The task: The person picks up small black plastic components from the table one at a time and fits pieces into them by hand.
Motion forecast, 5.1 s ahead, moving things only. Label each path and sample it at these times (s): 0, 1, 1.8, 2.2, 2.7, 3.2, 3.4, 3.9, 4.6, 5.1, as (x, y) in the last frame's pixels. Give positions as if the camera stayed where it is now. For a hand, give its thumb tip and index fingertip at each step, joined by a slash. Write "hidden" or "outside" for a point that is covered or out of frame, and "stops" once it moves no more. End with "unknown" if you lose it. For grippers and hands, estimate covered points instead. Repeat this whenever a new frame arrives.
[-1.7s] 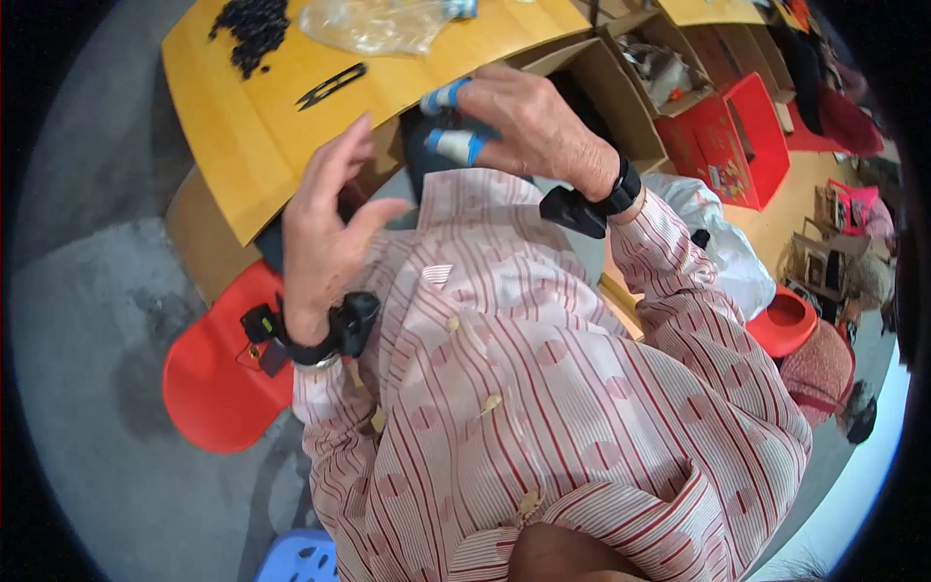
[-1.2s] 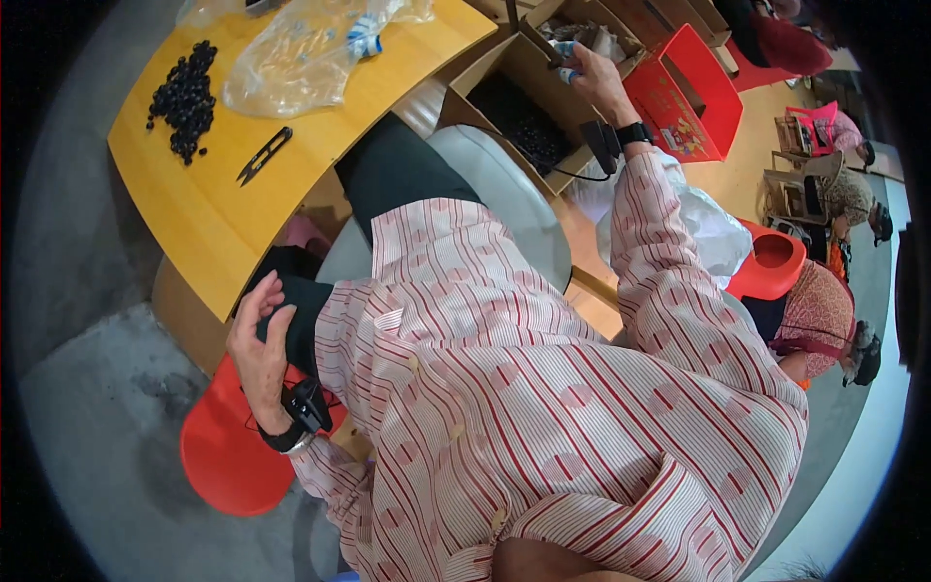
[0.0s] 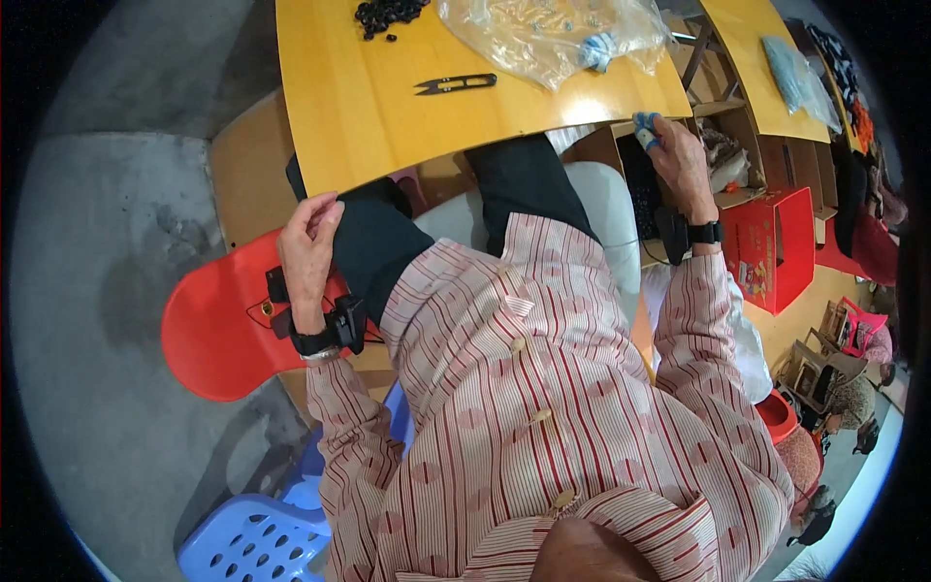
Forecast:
small black plastic component: hidden (367, 25) (431, 76) (455, 108) (458, 106) (451, 104) (453, 97) (469, 90) (475, 102) (462, 106)
left hand: (338, 209)/(333, 198) (373, 28)/(368, 19) (432, 80)/(427, 76) (455, 112)/(448, 105) (457, 111)/(450, 105) (452, 107)/(444, 100) (456, 103)/(448, 94) (472, 97)/(460, 86) (480, 106)/(468, 95) (457, 116)/(455, 102)
right hand: (649, 137)/(656, 127) (591, 139)/(578, 115) (603, 62)/(602, 44) (565, 44)/(566, 31) (559, 47)/(561, 31) (567, 47)/(564, 22) (552, 41)/(550, 14) (506, 75)/(507, 53) (510, 99)/(487, 69) (513, 95)/(477, 50)

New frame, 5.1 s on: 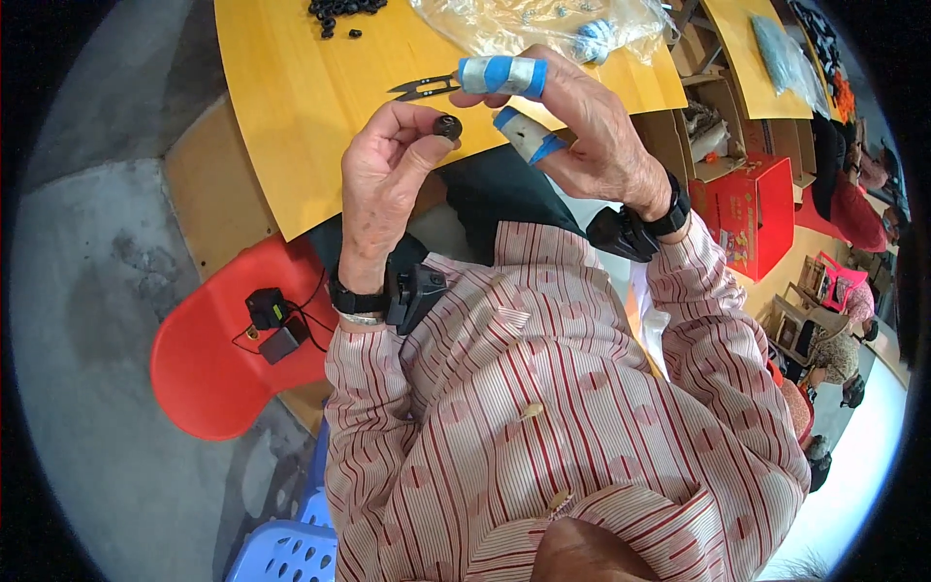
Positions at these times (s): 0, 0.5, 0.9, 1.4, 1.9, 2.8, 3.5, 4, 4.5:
small black plastic component: (448, 127) (428, 135) (417, 131) (409, 139) (374, 145) (347, 123) (337, 117) (372, 118) (410, 130)
small black plastic insert: (355, 33) (355, 33) (355, 33) (355, 33) (355, 33) hidden (372, 132) (401, 134) (416, 108)
tiny metal spring: (448, 124) (428, 133) (419, 126) (412, 139) (374, 142) (347, 121) (336, 116) (371, 117) (411, 127)
left hand: (444, 139)/(439, 121) (428, 144)/(419, 127) (418, 143)/(415, 129) (405, 150)/(401, 126) (374, 149)/(376, 137) (351, 128)/(352, 119) (337, 128)/(334, 117) (369, 131)/(368, 115) (408, 140)/(404, 124)
right hand: (508, 120)/(471, 78) (479, 134)/(442, 86) (477, 135)/(437, 80) (473, 135)/(441, 81) (446, 72)/(423, 42) (363, 64)/(349, 42) (402, 127)/(382, 81) (423, 144)/(400, 107) (437, 121)/(416, 60)

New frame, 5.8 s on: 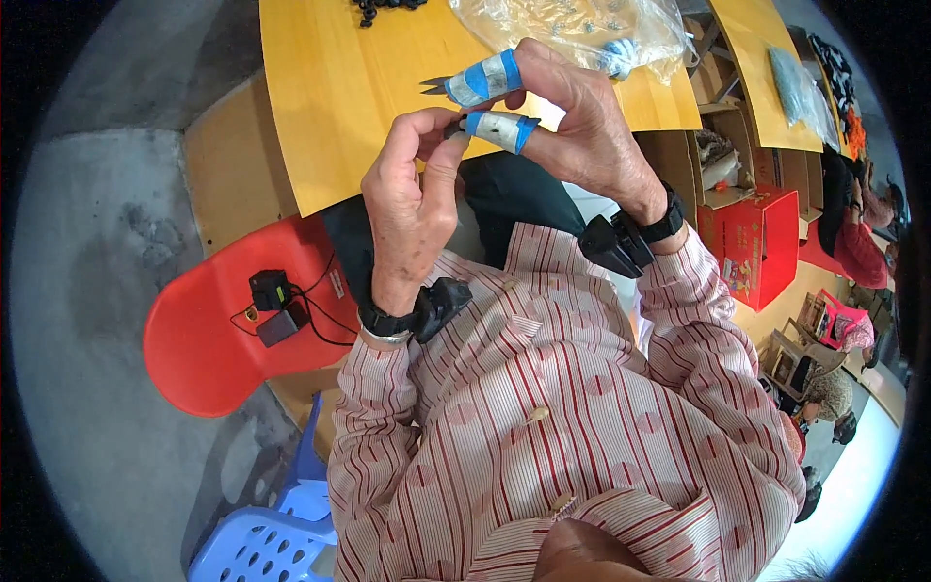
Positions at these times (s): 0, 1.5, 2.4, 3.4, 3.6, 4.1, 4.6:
small black plastic component: (452, 131) (485, 127) (487, 132) (510, 146) (508, 146) hidden hidden
small black plastic insert: (461, 124) (489, 148) (491, 157) hidden hidden hidden hidden
left hand: (454, 137)/(452, 124) (477, 144)/(480, 132) (488, 146)/(486, 137) (502, 148)/(502, 146) (502, 149)/(501, 147) (506, 145)/(505, 147) (510, 149)/(508, 152)
right hand: (482, 129)/(468, 91) (520, 136)/(506, 82) (541, 145)/(524, 105) (534, 161)/(533, 139) (532, 161)/(532, 139) (532, 160)/(534, 141) (520, 171)/(519, 138)

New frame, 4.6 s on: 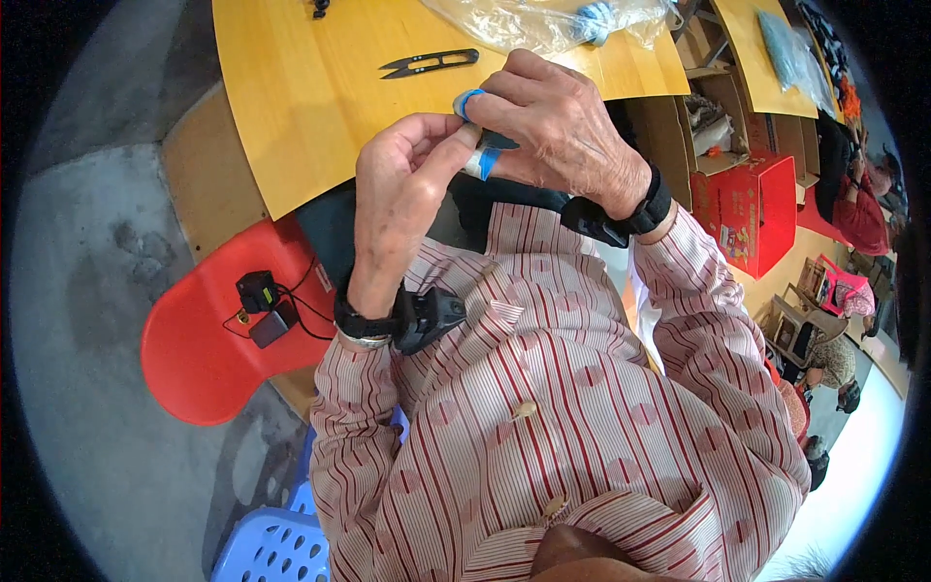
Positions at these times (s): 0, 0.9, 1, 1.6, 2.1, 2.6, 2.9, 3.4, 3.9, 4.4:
small black plastic component: hidden (468, 154) (467, 155) (516, 127) (589, 109) hidden hidden hidden hidden hidden
small black plastic insert: hidden (468, 146) (468, 147) (519, 118) (593, 104) hidden hidden hidden hidden hidden
small black plastic component: hidden hidden hidden hidden hidden hidden hidden (316, 11) (365, 21) (366, 60)
left hand: (471, 129)/(472, 132) (488, 204)/(477, 104) (485, 204)/(479, 107) (480, 175)/(466, 88) (429, 154)/(424, 103) (347, 78)/(343, 64) (303, 33)/(300, 35) (328, 12)/(310, 15) (374, 24)/(358, 21) (369, 61)/(363, 55)
right hand: (488, 151)/(482, 115) (470, 181)/(486, 138) (477, 181)/(488, 141) (518, 149)/(533, 116) (588, 124)/(602, 102) (677, 163)/(689, 153) (671, 176)/(677, 166) (669, 175)/(674, 167) (649, 53)/(649, 28) outside

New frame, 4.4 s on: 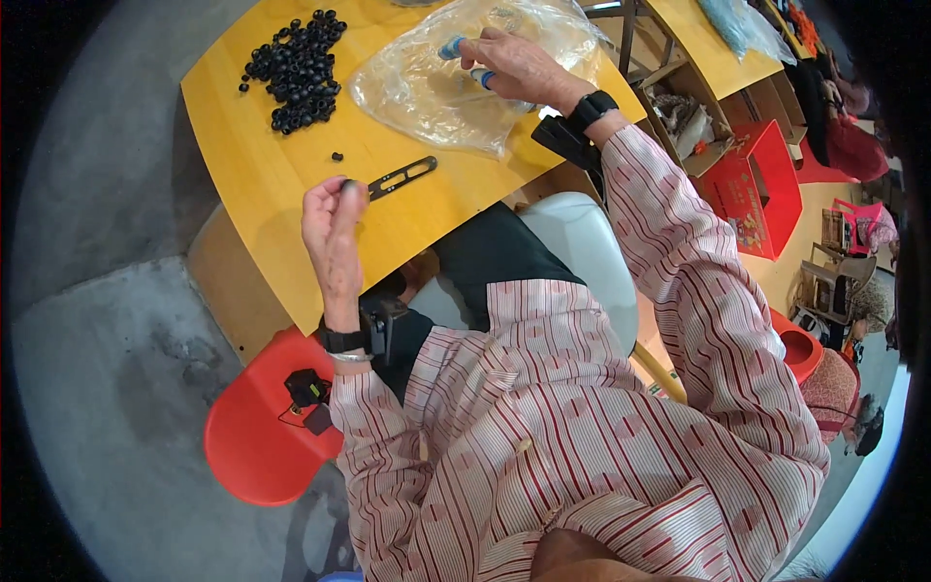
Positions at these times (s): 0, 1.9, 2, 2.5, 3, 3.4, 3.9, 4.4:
small black plastic component: (348, 185) (390, 219) (394, 218) (412, 214) (404, 216) (397, 218) (398, 256) (377, 259)
small black plastic insert: (336, 156) (336, 156) (336, 156) (336, 156) (336, 156) (336, 156) (336, 156) (342, 176)
tiny metal spring: hidden hidden hidden (411, 211) (403, 211) (400, 233) (398, 255) (376, 260)
left hand: (349, 187)/(344, 179) (397, 240)/(385, 200) (400, 238)/(386, 198) (413, 226)/(388, 189) (406, 232)/(398, 200) (401, 234)/(390, 200) (406, 265)/(398, 246) (385, 268)/(373, 252)
right hand: (494, 70)/(467, 59) (439, 172)/(397, 143) (440, 174)/(397, 145) (439, 206)/(423, 188) (465, 198)/(431, 176) (454, 220)/(427, 200) (416, 211)/(396, 196) (351, 141)/(339, 130)

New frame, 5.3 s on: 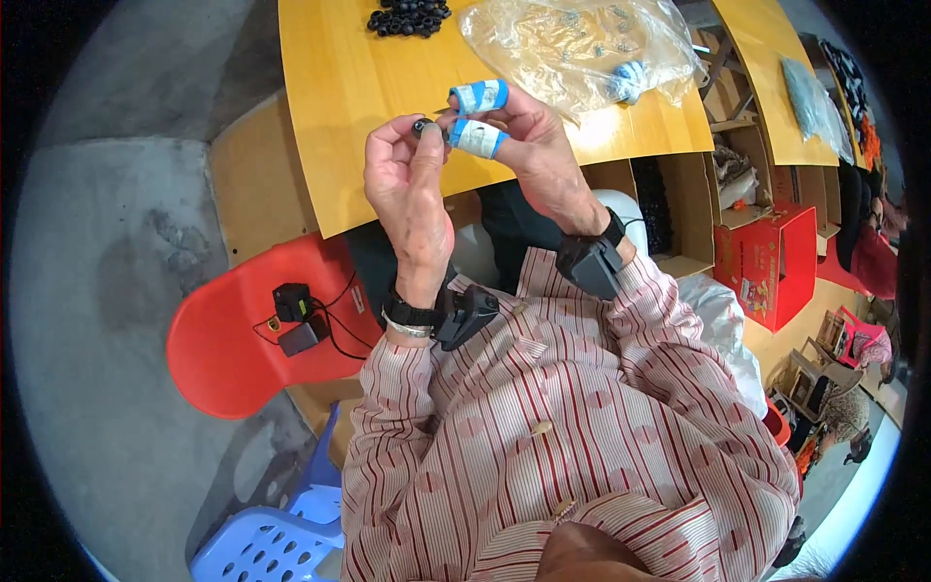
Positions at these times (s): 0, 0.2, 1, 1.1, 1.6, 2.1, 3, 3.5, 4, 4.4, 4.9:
small black plastic component: (422, 127) (418, 123) (480, 149) (488, 148) (496, 148) (496, 148) (492, 138) (510, 161) (513, 168) (518, 157) (517, 174)
small black plastic insert: (445, 135) (445, 134) (503, 133) (508, 132) (511, 136) (507, 140) (500, 154) (510, 148) (515, 157) (523, 147) (521, 163)
tiny metal spring: (419, 125) (415, 122) (482, 145) (491, 144) (499, 146) hidden hidden hidden hidden hidden hidden
left hand: (429, 129)/(418, 120) (426, 130)/(415, 119) (488, 160)/(476, 134) (495, 161)/(483, 135) (505, 162)/(493, 136) (506, 158)/(499, 133) (483, 150)/(491, 138) (501, 152)/(512, 144) (506, 161)/(514, 159) (507, 171)/(492, 135) (534, 219)/(524, 132)
right hand: (461, 135)/(451, 102) (483, 135)/(473, 99) (523, 137)/(509, 91) (525, 133)/(510, 88) (523, 141)/(507, 97) (521, 145)/(508, 107) (528, 148)/(512, 96) (526, 127)/(522, 111) (532, 175)/(519, 139) (520, 177)/(531, 144) (513, 197)/(532, 159)

